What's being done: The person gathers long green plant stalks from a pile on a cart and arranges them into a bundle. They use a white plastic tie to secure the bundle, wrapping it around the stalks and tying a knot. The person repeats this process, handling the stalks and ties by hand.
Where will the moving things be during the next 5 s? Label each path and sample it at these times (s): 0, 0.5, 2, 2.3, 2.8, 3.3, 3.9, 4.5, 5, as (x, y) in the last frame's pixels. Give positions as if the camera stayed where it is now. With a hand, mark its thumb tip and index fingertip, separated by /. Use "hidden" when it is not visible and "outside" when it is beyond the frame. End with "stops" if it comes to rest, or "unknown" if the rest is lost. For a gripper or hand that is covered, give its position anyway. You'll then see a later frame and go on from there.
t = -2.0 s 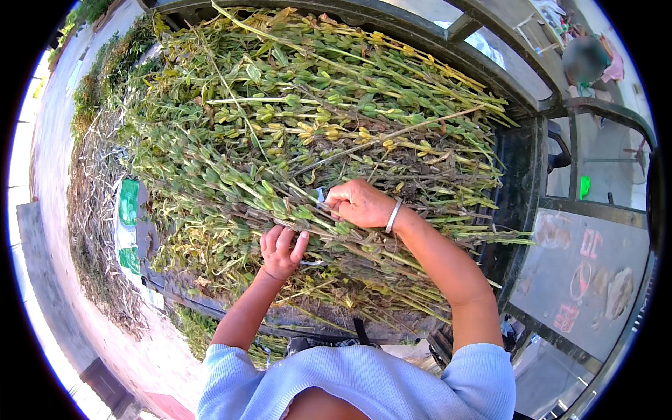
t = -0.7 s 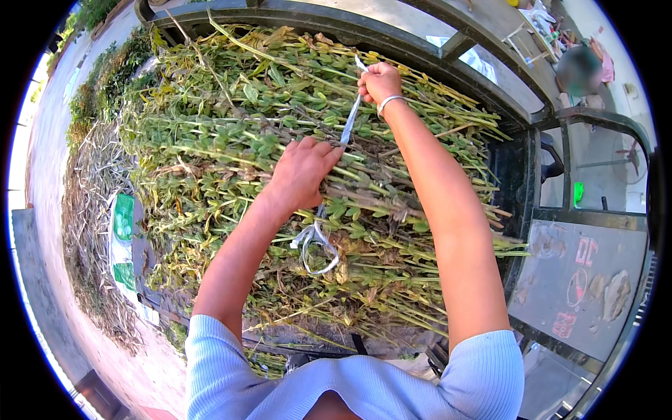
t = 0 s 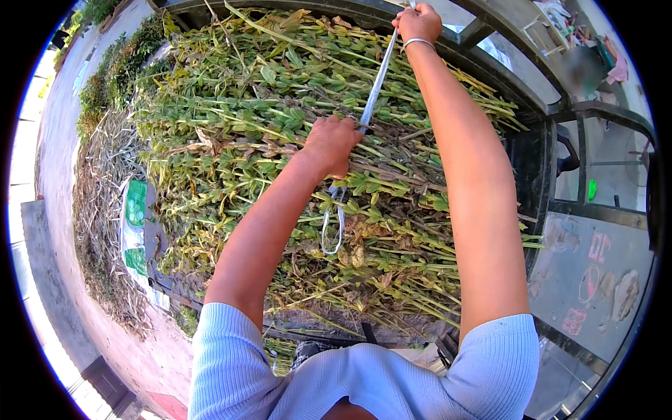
white plastic tie: (365, 121) (337, 231) stops
bunch of green and brown stalks: (331, 147) (333, 147) (356, 177) stops
bunch of long green stalks with pods: hidden hidden (391, 278) (383, 290) (387, 314) (374, 332) (389, 336) (385, 327) (392, 340)
left hand: (336, 169)/(354, 139) (335, 173)/(359, 133) (332, 303)/(330, 302) (344, 291)/(345, 294) (373, 336)/(383, 331) (405, 364)/(410, 360) (428, 363)/(433, 362) (420, 358)/(426, 362) (421, 356)/(429, 357)
right hand: (408, 7)/(406, 6) (396, 188)/(398, 178) (406, 290)/(412, 276) (399, 310)/(408, 292) (404, 325)/(406, 318) (390, 339)/(386, 330) (431, 268)/(430, 258) (408, 330)/(412, 330) (424, 352)/(427, 353)

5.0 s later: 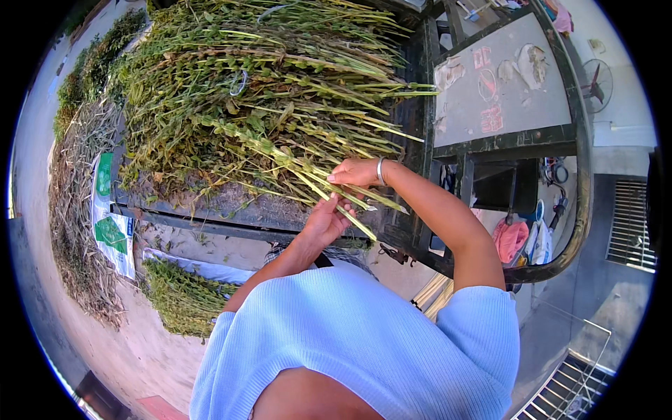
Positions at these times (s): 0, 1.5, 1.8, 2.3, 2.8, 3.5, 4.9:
bunch of long green stalks with pods: (294, 168) (292, 174) (286, 169) (276, 170) (277, 175) (271, 177) (260, 164)
left hand: (333, 193)/(342, 196) (338, 191)/(340, 196) (338, 193)/(340, 197) (320, 195)/(330, 204) (325, 201)/(326, 207) (322, 206)/(320, 215) (328, 204)/(327, 213)
right hand: (329, 178)/(339, 190) (367, 195)/(356, 203) (381, 268)/(384, 261) (337, 229)/(347, 225) (349, 217)/(354, 222) (331, 161)/(339, 152) (293, 146)/(303, 139)

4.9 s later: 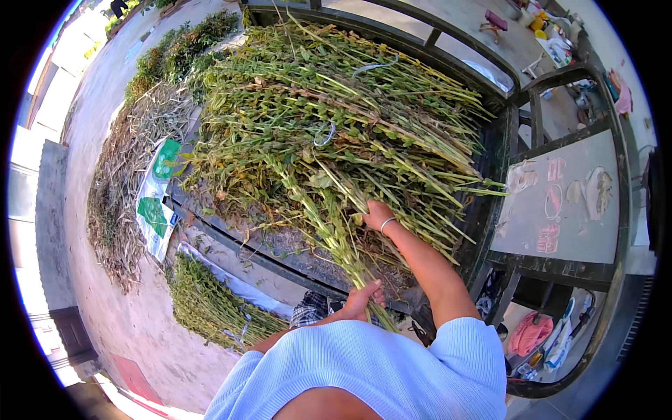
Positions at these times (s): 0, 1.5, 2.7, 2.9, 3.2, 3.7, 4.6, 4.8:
bunch of long green stalks with pods: (326, 226) (264, 226) (302, 235) (304, 232) (296, 235) (288, 227) (277, 193) (244, 171)
left hand: (378, 281)/(375, 290) (290, 204)/(331, 196) (280, 206)/(283, 206) (250, 219)/(256, 219) (265, 229)/(283, 230) (263, 171)/(291, 161) (245, 166)/(273, 154) (233, 165)/(272, 164)
right hand: (360, 214)/(371, 208) (327, 262)/(323, 257) (344, 263)/(341, 258) (345, 263)/(342, 258) (344, 272)/(344, 267) (337, 326)/(333, 314) (433, 289)/(427, 245) (391, 231)/(356, 172)

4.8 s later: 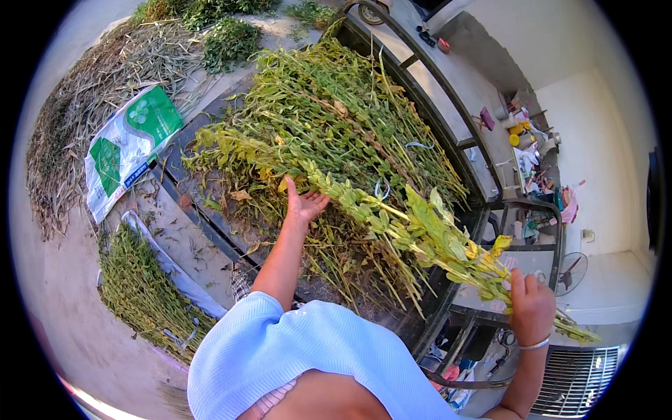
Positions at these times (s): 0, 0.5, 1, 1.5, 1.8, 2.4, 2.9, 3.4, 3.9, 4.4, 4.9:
bunch of long green stalks with pods: (394, 224) (437, 180) (527, 148) (584, 126) (536, 107) (413, 177) (418, 167) (395, 170) (395, 159) stops
left hand: (288, 176)/(316, 189) (315, 150)/(304, 155) (281, 160)/(271, 159) (268, 173)/(262, 169) (261, 177)/(260, 175) (242, 213)/(241, 214) (275, 223)/(275, 222) (272, 231)/(271, 231) (270, 234)/(269, 237) (263, 252)/(258, 246) (297, 198)/(296, 199)

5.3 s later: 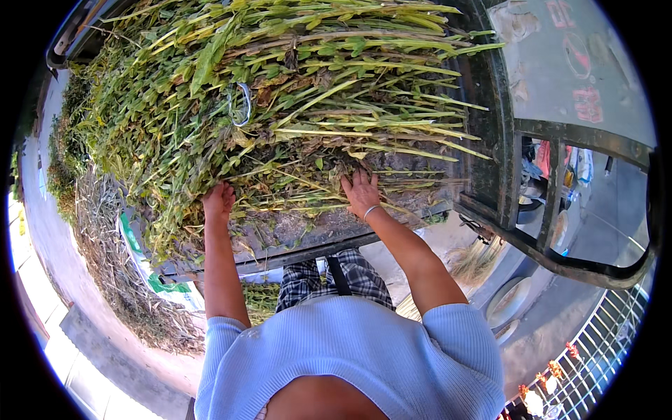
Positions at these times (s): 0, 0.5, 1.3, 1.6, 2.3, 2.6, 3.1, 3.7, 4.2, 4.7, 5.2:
bunch of stalks with withered leaves: (320, 181) (327, 185) (273, 265) outside (134, 196) (188, 183) (221, 194) (199, 268) stops
small bunch of thin green stalks: hidden hidden hidden hidden hidden hidden (221, 182) (230, 202) (219, 206) (227, 213) (227, 239)
left hand: (220, 183)/(223, 183) (279, 219)/(293, 216) (241, 189)/(300, 144) (146, 265)/(215, 186) (127, 177)/(145, 144) (185, 193)/(192, 184) (230, 180)/(242, 178) (220, 195)/(235, 189) (209, 199)/(221, 192) (227, 218)/(234, 215) (249, 264)/(252, 262)
right hand: (351, 199)/(345, 176) (360, 199)/(348, 175) (461, 242)/(435, 172) unknown

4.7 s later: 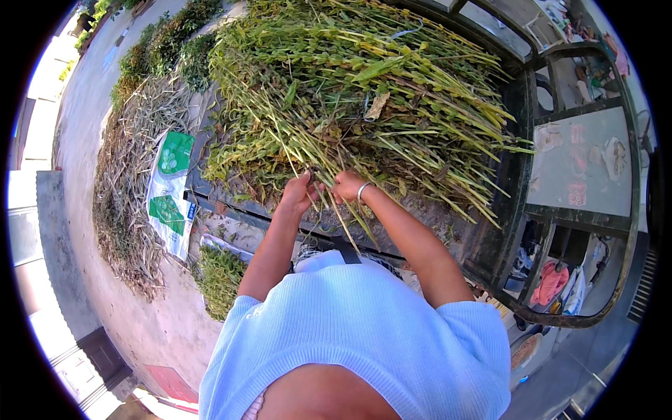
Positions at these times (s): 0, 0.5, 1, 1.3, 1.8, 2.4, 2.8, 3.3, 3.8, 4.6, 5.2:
small bunch of thin green stalks: (310, 168) (307, 180) (305, 188) (305, 192) (307, 190) (305, 188) (299, 190) (302, 192) (298, 187) (282, 186) (284, 182)
left hand: (306, 172)/(312, 174) (321, 200)/(321, 202) (308, 210)/(314, 201) (308, 204)/(319, 205) (310, 200)/(327, 202) (322, 207)/(329, 208) (313, 206)/(320, 214) (319, 207)/(326, 216) (315, 200)/(321, 209) (298, 206)/(307, 214) (306, 207)/(309, 217)
right hand: (331, 190)/(336, 194) (320, 179)/(323, 181) (320, 169)/(323, 170) (319, 176)/(322, 178) (320, 210)/(324, 202) (331, 187)/(338, 177) (317, 179)/(322, 186) (342, 187)/(357, 190) (335, 211)/(346, 219) (309, 189)/(314, 194) (343, 194)/(350, 186)

